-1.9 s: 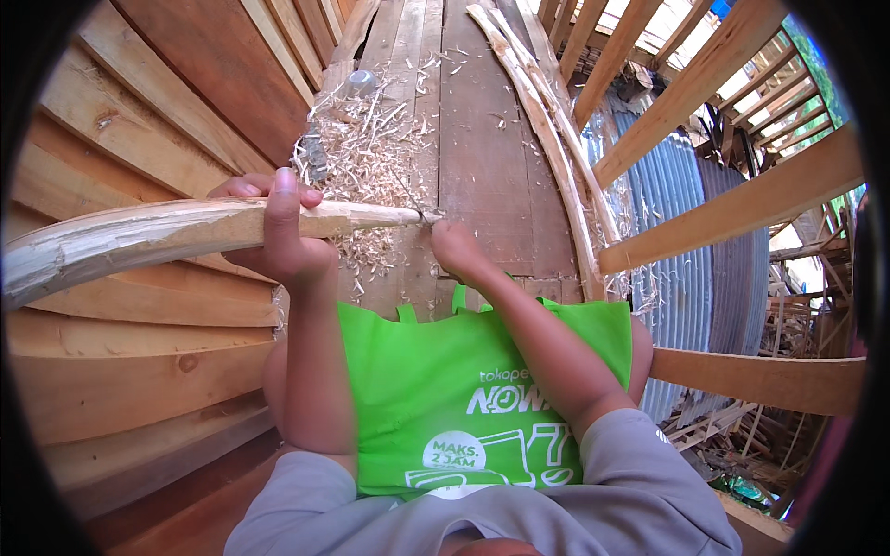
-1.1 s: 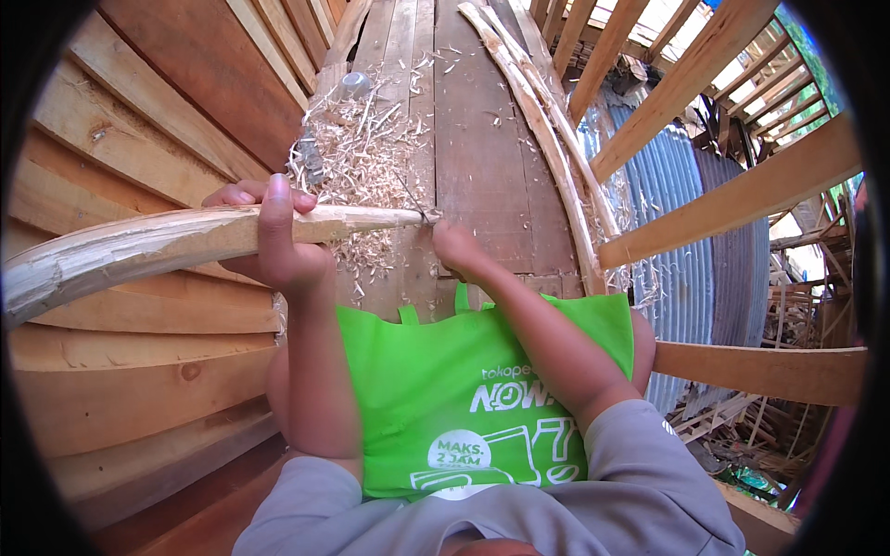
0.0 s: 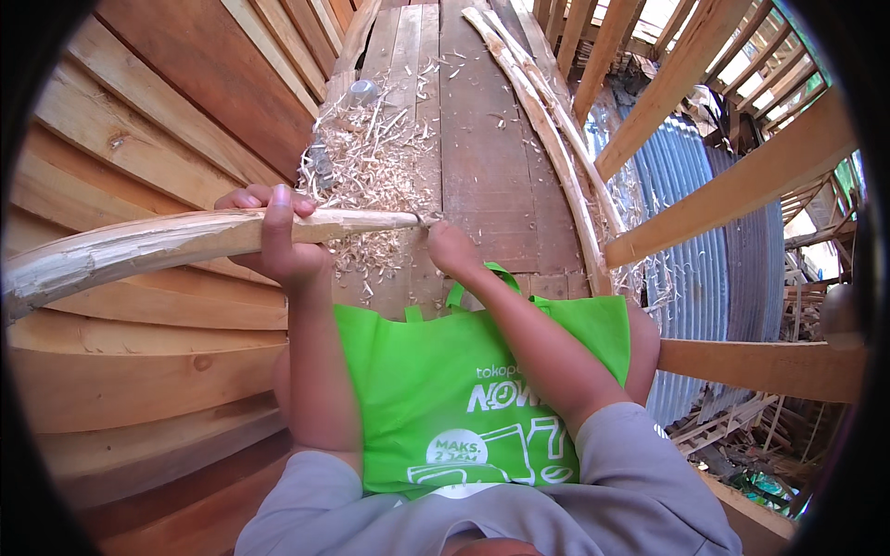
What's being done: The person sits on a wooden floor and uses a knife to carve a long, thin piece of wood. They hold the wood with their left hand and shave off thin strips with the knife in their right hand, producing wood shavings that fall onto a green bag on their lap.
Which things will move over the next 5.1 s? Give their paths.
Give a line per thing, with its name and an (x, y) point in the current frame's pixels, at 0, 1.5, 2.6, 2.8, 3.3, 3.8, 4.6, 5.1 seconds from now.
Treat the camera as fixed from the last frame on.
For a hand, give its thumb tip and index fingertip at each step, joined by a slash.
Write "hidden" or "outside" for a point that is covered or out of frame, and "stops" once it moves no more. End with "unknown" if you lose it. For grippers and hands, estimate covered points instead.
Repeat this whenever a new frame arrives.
long carved wooden stick: (197, 235) (181, 213) (187, 182) (190, 181) (191, 178) (195, 174) (199, 185) (203, 191)
knife with dark handle: (421, 221) (476, 196) (535, 241) (534, 234) (532, 235) (516, 233) (506, 235) (482, 239)
left hand: (278, 195)/(250, 200) (280, 170)/(259, 188) (312, 153)/(290, 174) (308, 152)/(289, 175) (312, 155)/(289, 174) (316, 155)/(288, 171) (317, 158)/(284, 175) (324, 167)/(292, 184)
right hand: (432, 223)/(438, 240) (472, 217)/(480, 226) (458, 264)/(463, 244) (521, 244)/(532, 241) (528, 242)/(542, 231) (522, 239)/(528, 235) (515, 245)/(522, 235) (494, 248)/(497, 243)

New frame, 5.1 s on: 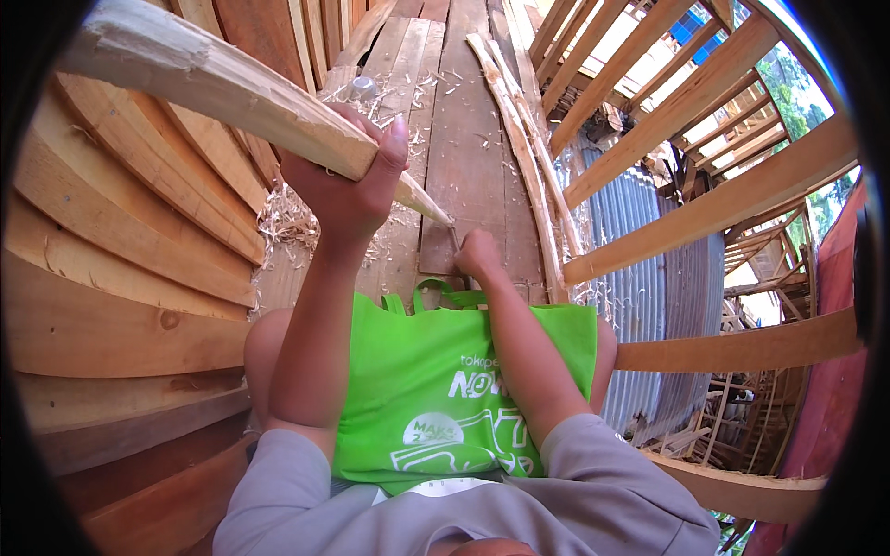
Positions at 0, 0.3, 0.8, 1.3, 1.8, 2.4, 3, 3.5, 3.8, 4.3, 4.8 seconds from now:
long carved wooden stick: (261, 107) (265, 107) (288, 82) (311, 59) (340, 60) (350, 64) (334, 54) (273, 52) (277, 58) (312, 76) (286, 110)
knife with dark handle: (456, 243) (488, 221) (483, 233) (469, 233) (414, 250) (423, 242) (420, 238) (489, 242) (520, 234) (439, 229) (426, 203)
left hand: (391, 125)/(359, 129) (400, 123)/(374, 131) (412, 115)/(387, 126) (435, 107)/(332, 73) (447, 109)/(353, 67) (453, 116)/(402, 91) (477, 121)/(418, 96) (426, 100)/(371, 93) (406, 108)/(375, 100) (408, 103)/(375, 89) (366, 101)/(339, 109)
right hand: (464, 254)/(467, 251) (487, 232)/(494, 227) (475, 254)/(487, 242) (463, 264)/(468, 262) (420, 278)/(418, 259) (429, 252)/(429, 236) (421, 256)/(421, 242) (491, 258)/(497, 258) (510, 240)/(522, 248) (438, 230)/(431, 247) (430, 222)/(429, 250)

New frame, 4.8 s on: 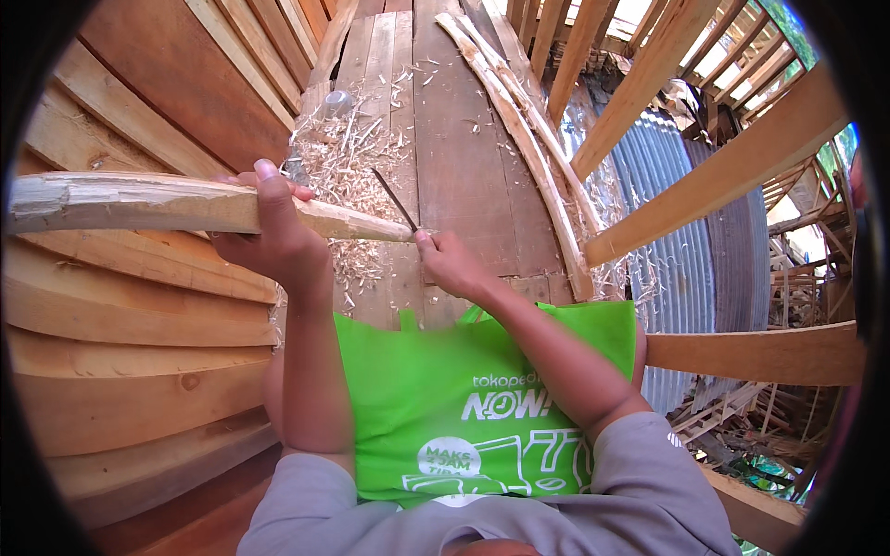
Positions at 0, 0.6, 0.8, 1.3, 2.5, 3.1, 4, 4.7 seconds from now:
long carved wooden stick: (195, 206) (177, 183) (166, 180) (175, 185) (179, 187) (190, 178) (189, 173) (190, 186)
knife with dark handle: (407, 218) (411, 221) (423, 226) (424, 221) (403, 214) (438, 234) (417, 223) (428, 231)
left hand: (267, 162)/(247, 179) (267, 155)/(253, 170) (268, 155)/(245, 165) (274, 159)/(250, 169) (278, 165)/(254, 177) (289, 164)/(251, 169) stops
right hand: (419, 235)/(427, 263) (423, 239)/(434, 259) (437, 242)/(445, 255) (435, 229)/(444, 246) (422, 230)/(431, 254) (441, 238)/(453, 258) (430, 236)/(442, 256) (439, 243)/(451, 259)

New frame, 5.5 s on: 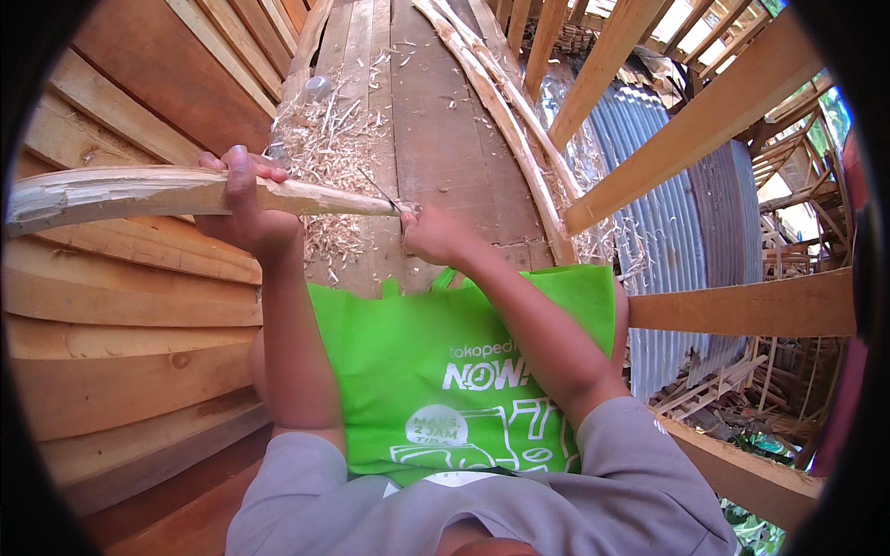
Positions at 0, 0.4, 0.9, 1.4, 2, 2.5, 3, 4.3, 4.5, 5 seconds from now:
long carved wooden stick: (174, 190) (176, 186) (183, 199) (82, 198) (48, 139) (52, 172) (67, 210) hidden hidden hidden
knife with dark handle: (392, 204) (398, 205) (404, 198) (372, 194) (422, 200) (395, 183) (463, 173) (464, 118) stops
left hand: (242, 152)/(224, 161) (238, 147)/(220, 157) (235, 189)/(229, 170) (260, 172)/(236, 166) (290, 154)/(263, 149) (283, 158)/(256, 159) (151, 331)/(69, 241) unknown
right hand: (405, 218)/(424, 237) (409, 215)/(426, 235) (406, 207)/(416, 226) (390, 209)/(408, 233) (426, 202)/(433, 213) (389, 178)/(374, 225) (437, 165)/(435, 173) (448, 130)/(430, 144) stops

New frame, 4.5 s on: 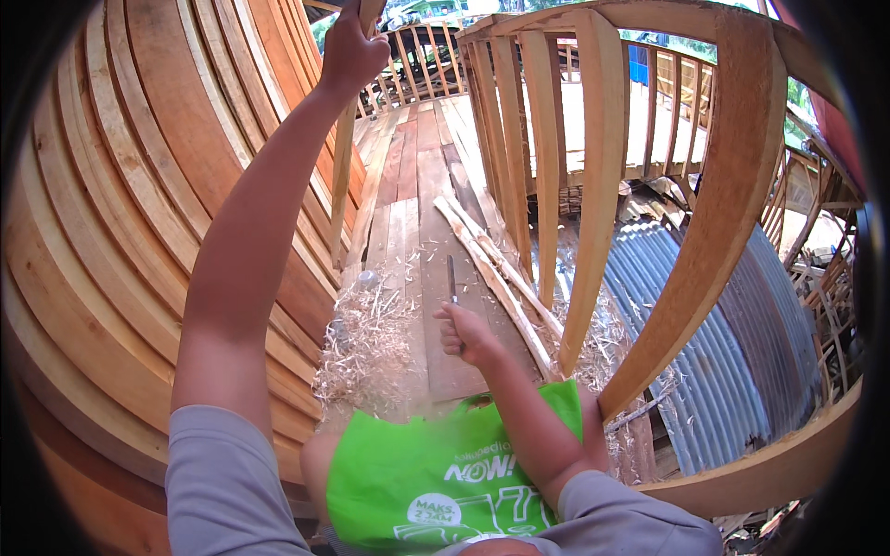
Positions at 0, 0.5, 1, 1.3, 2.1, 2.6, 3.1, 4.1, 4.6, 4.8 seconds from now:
long carved wooden stick: (356, 49) (287, 101) (299, 213) (315, 286) (363, 348) (338, 338) (344, 317) (309, 197) (275, 283) (292, 287)
knife with dark handle: (453, 292) (452, 295) (449, 294) (449, 295) (422, 302) (415, 292) (429, 286) (448, 306) (452, 300) (470, 279)
left hand: (377, 36)/(372, 0) (335, 113)/(325, 98) (370, 219)/(353, 199) (395, 264)/(382, 246) (379, 305)/(401, 312) (356, 302)/(392, 300) (330, 235)/(343, 221) (316, 189)/(296, 164) (299, 264)/(285, 267) (327, 272)/(311, 274)
right hand: (443, 305)/(435, 316) (443, 307)/(434, 317) (434, 307)/(438, 323) (429, 296)/(426, 312) (382, 331)/(387, 324) (384, 317)/(394, 325) (408, 300)/(406, 321) (440, 326)/(446, 319) (438, 321)/(455, 321) (444, 306)/(464, 307)

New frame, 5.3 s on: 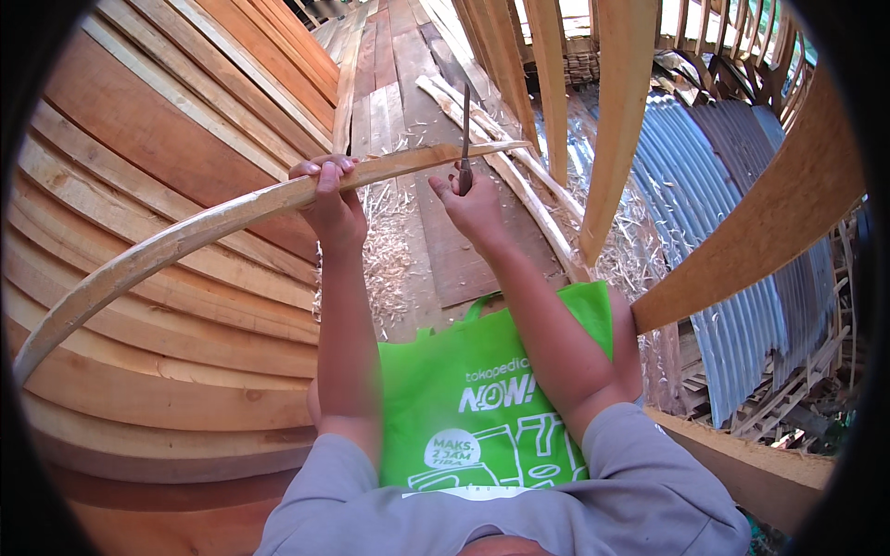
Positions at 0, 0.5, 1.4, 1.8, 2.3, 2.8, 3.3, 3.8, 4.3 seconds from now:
long carved wooden stick: (264, 202) (286, 201) (303, 210) (304, 222) (310, 227) (319, 230) (329, 225) (356, 222) (358, 247)
knife with dark handle: (464, 150) (458, 152) (458, 155) (536, 126) (561, 148) (581, 153) (473, 166) (470, 174) (483, 179)
left hand: (332, 165)/(314, 168) (366, 154)/(352, 155) (374, 176)/(358, 176) (371, 182)/(356, 185) (377, 187)/(362, 189) (379, 193)/(365, 193) (373, 198)/(358, 200) (407, 197)/(375, 163) (421, 205)/(388, 193)
right hand: (433, 184)/(455, 195) (428, 185)/(447, 199) (433, 181)/(445, 197) (533, 155)/(543, 150) (558, 165)/(567, 161) (560, 175)/(568, 176) (441, 180)/(455, 198) (444, 162)/(432, 177) (460, 164)/(449, 176)

